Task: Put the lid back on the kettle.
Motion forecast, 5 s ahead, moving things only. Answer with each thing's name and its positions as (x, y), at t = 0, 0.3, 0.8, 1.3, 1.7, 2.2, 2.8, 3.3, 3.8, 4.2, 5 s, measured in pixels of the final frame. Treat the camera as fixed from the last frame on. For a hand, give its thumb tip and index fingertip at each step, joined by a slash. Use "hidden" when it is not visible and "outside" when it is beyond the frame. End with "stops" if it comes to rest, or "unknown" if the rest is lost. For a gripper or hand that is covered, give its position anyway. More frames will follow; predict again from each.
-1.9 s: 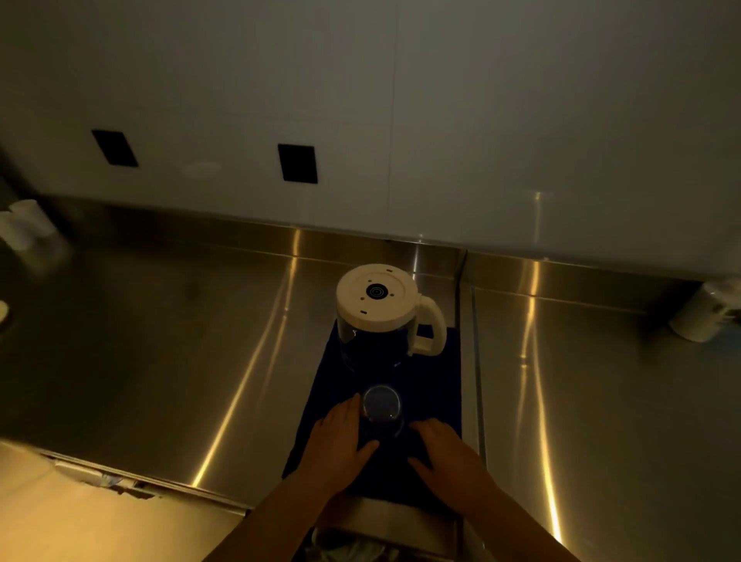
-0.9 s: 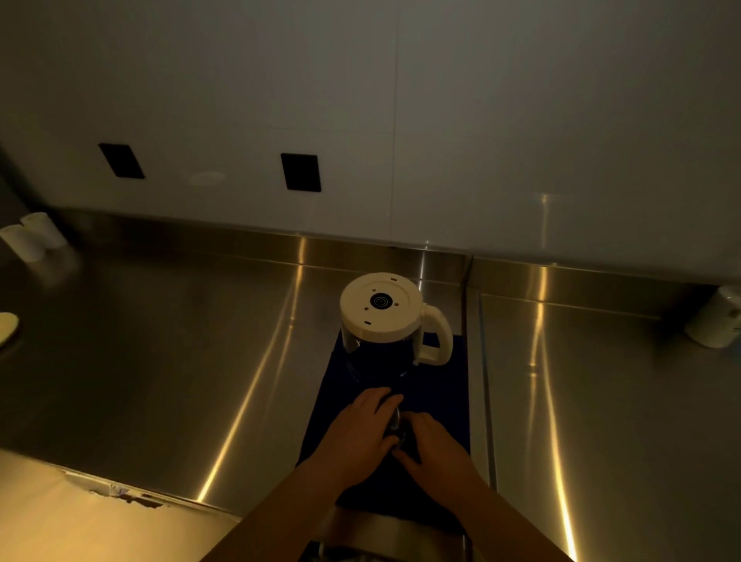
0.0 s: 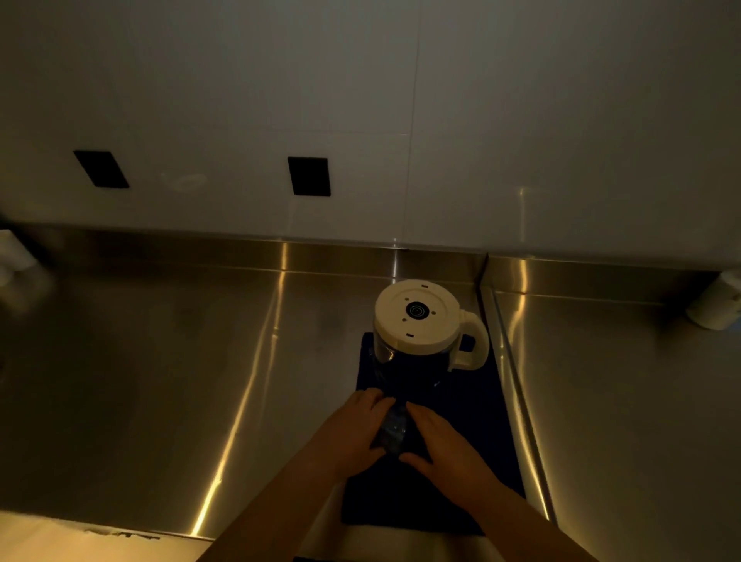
clear straight drinking glass: (388, 429) (382, 434) (369, 439) (367, 435) (365, 437) (381, 429) (391, 425) (385, 411) stops
left hand: (392, 440)/(397, 388) (383, 447)/(394, 390) (375, 450)/(379, 395) (397, 467)/(401, 397) (409, 471)/(416, 394) (402, 444)/(403, 370) (409, 445)/(415, 380) (402, 427)/(405, 377) (406, 421)/(402, 374) (409, 417)/(397, 372) (409, 418)/(393, 373)
right hand: (397, 451)/(405, 396) (386, 454)/(395, 399) (373, 458)/(380, 403) (393, 443)/(399, 391) (429, 381)/(433, 337) (430, 367)/(429, 328) (432, 368)/(430, 327) (438, 369)/(429, 328) (450, 371)/(431, 329) (458, 380)/(434, 332) (513, 394)/(471, 362)

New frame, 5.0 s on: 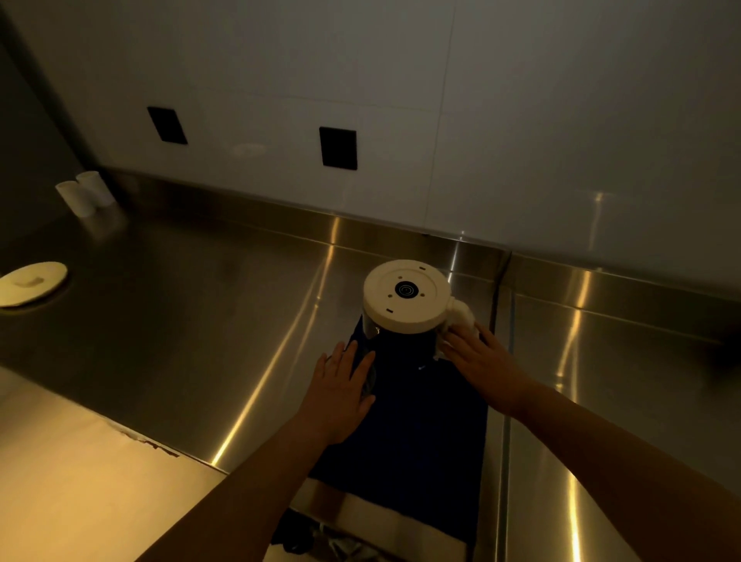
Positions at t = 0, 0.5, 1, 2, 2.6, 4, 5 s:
glass kettle with cream handle: (406, 317) (407, 317) (407, 317) (407, 318) (397, 312) (402, 323) (424, 316)
right hand: (492, 395)/(455, 353) (501, 380)/(470, 362) (508, 377)/(485, 370) (509, 378)/(481, 368) (502, 378)/(481, 369) (517, 389)/(487, 382) (470, 408)/(441, 382)

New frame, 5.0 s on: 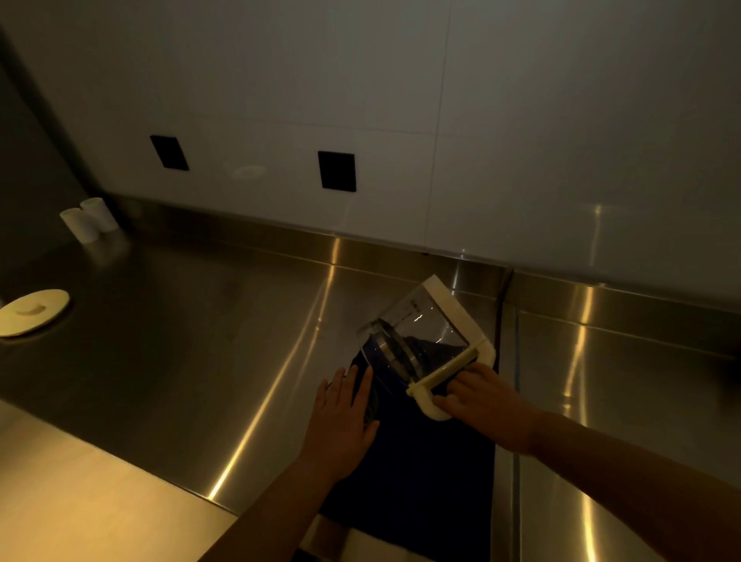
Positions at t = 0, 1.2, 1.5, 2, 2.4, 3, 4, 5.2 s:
glass kettle with cream handle: (426, 338) (455, 357) (455, 354) (455, 350) (469, 338) (451, 338) (441, 367) (442, 381)
right hand: (476, 435)/(445, 408) (456, 461)/(421, 426) (437, 430)/(406, 410) (447, 446)/(420, 418) (450, 405)/(429, 384) (431, 364)/(431, 335) (418, 414)/(412, 380) (416, 462)/(408, 429)

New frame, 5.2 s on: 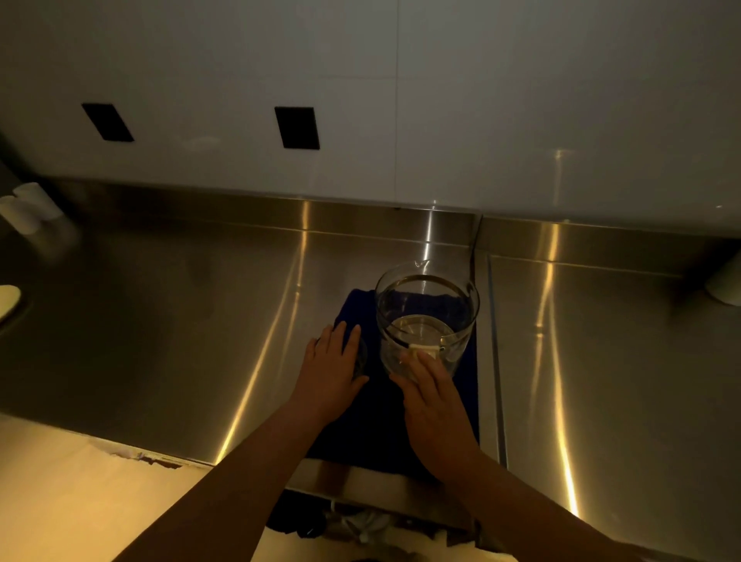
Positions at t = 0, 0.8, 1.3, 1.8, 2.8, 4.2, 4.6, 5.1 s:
glass kettle with cream handle: (425, 321) (424, 322) (424, 323) (425, 323) (424, 320) (123, 306) (86, 296) (68, 267)
clear straight drinking glass: (345, 358) (355, 388) (353, 389) (353, 388) (350, 388) (63, 368) (25, 351) (12, 319)
left hand: (368, 370)/(356, 318) (374, 413)/(379, 359) (369, 410)/(376, 356) (370, 409)/(373, 355) (369, 403)/(369, 350) (71, 371)/(54, 324) (34, 357)/(20, 313) (20, 323)/(7, 284)

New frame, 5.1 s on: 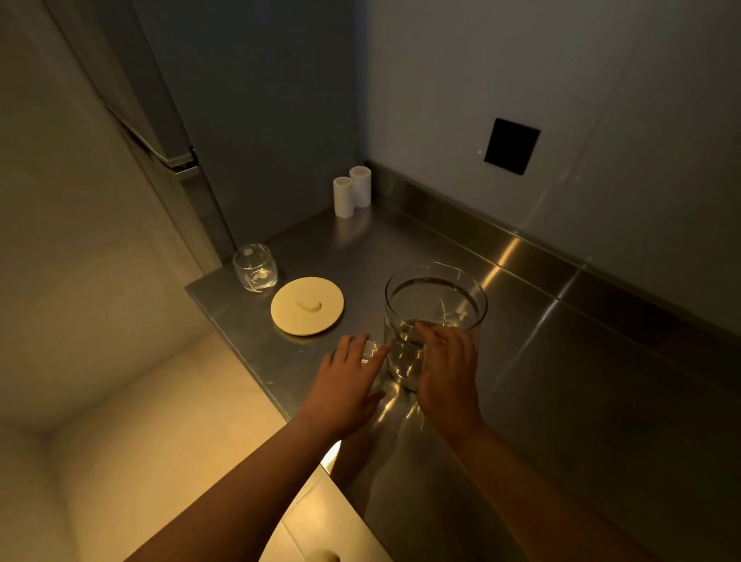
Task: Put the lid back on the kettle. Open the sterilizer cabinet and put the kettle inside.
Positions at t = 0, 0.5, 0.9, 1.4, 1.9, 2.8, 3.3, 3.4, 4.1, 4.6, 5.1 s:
glass kettle with cream handle: (432, 326) (410, 285) (412, 282) (411, 284) (408, 290) stops
clear straight drinking glass: (364, 363) (354, 327) (366, 326) (368, 324) (355, 323) (361, 333) stops
left hand: (384, 388)/(387, 336) (361, 339)/(373, 300) (366, 339)/(383, 302) (363, 339)/(381, 301) (344, 347)/(352, 303) (245, 359)/(267, 335) (213, 334)/(236, 315) (210, 333)/(233, 313) (207, 304)/(231, 289) (184, 290)/(209, 282) (176, 281)/(202, 271)
right hand: (427, 363)/(421, 326) (390, 307)/(394, 281) (389, 310)/(396, 282) (389, 311)/(397, 279) (336, 346)/(340, 308) (275, 374)/(292, 351) (244, 346)/(260, 330) (241, 342)/(257, 326) (218, 306)/(231, 291) (193, 294)/(213, 284) (182, 291)/(202, 277)

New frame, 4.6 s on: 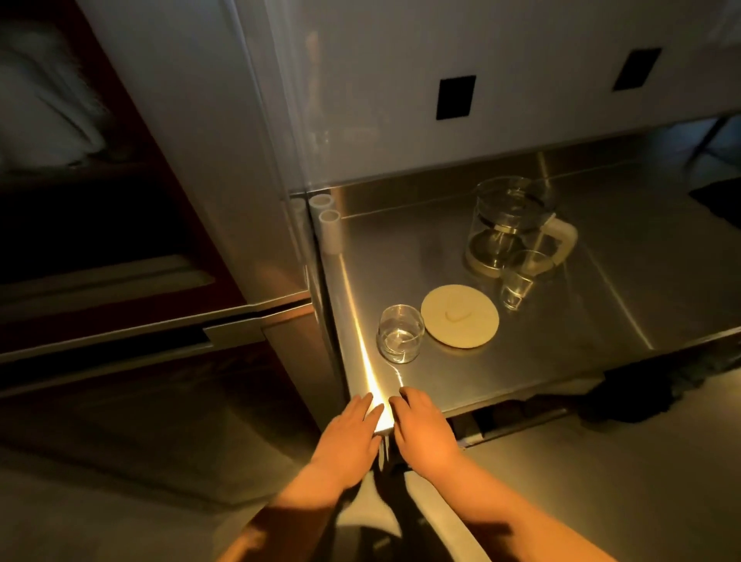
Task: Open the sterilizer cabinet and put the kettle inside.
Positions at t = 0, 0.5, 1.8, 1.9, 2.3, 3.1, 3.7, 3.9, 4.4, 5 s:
lower sterilizer cabinet door: (174, 429) (174, 429) (174, 429) (174, 429) (182, 440) (183, 437) (189, 440) (183, 456) (177, 490) (177, 495)
left hand: (379, 429)/(384, 394) (367, 430)/(370, 392) (68, 424)/(49, 365) (70, 423)/(47, 366) (76, 426)/(44, 366) (85, 424)/(52, 361) (84, 419)/(50, 358) (76, 455)/(31, 391) (66, 521)/outside (37, 518)/outside
right hand: (394, 418)/(388, 392) (388, 427)/(381, 395) (102, 418)/(88, 352) (102, 421)/(86, 353) (89, 423)/(80, 352) (78, 418)/(81, 351) (81, 414)/(82, 351) (102, 439)/(92, 381) (81, 484)/(82, 425) (66, 482)/(29, 421)

